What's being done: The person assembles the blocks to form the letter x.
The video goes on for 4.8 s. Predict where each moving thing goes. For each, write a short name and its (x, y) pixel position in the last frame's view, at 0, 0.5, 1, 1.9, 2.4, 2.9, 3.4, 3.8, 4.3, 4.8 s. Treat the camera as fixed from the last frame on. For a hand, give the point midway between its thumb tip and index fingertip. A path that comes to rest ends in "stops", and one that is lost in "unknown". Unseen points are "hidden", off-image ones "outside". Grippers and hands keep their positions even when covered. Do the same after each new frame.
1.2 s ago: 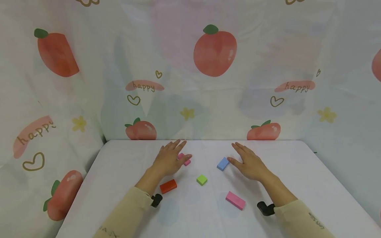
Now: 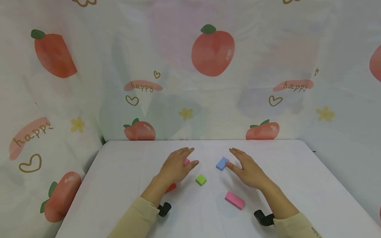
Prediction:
left hand: (203, 155) (205, 159) (205, 163) (206, 172) (207, 175) stops
right hand: (235, 156) (236, 160) (234, 164) (234, 178) (237, 189) (237, 195) (236, 198) stops

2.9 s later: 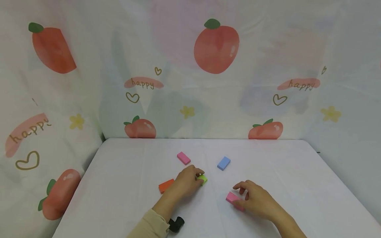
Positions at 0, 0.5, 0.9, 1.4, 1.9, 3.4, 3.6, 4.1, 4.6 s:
long pink block: (235, 201) (235, 200) (235, 199) (235, 199) (234, 199) (230, 197) stops

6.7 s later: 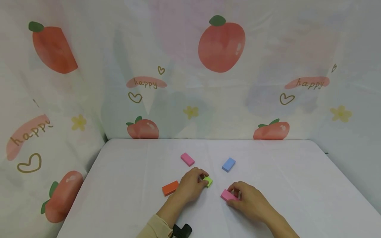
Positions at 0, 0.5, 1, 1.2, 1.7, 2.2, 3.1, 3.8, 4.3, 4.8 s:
long pink block: (230, 196) (229, 196) (228, 195) (227, 195) (226, 194) (225, 194) (223, 192) (222, 191) stops
right hand: (234, 197) (233, 197) (231, 195) (231, 195) (230, 194) (229, 193) (227, 192) (226, 191) stops

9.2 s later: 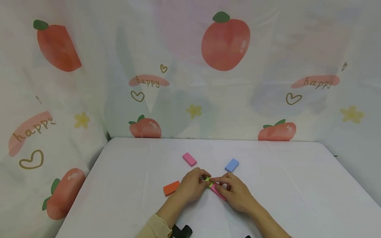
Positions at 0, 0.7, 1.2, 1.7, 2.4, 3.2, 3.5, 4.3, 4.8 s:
left hand: (216, 180) (217, 180) (216, 180) (214, 179) (212, 181) (204, 180) (201, 180) (193, 182) (190, 184)

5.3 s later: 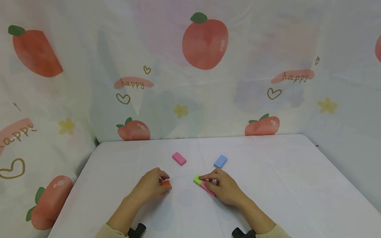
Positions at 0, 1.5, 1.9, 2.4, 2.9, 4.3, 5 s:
orange block: (165, 185) (166, 186) (167, 186) (168, 187) (169, 186) (172, 186) (174, 187)
left hand: (176, 184) (176, 186) (176, 185) (177, 186) (179, 186) (183, 186) (185, 187)

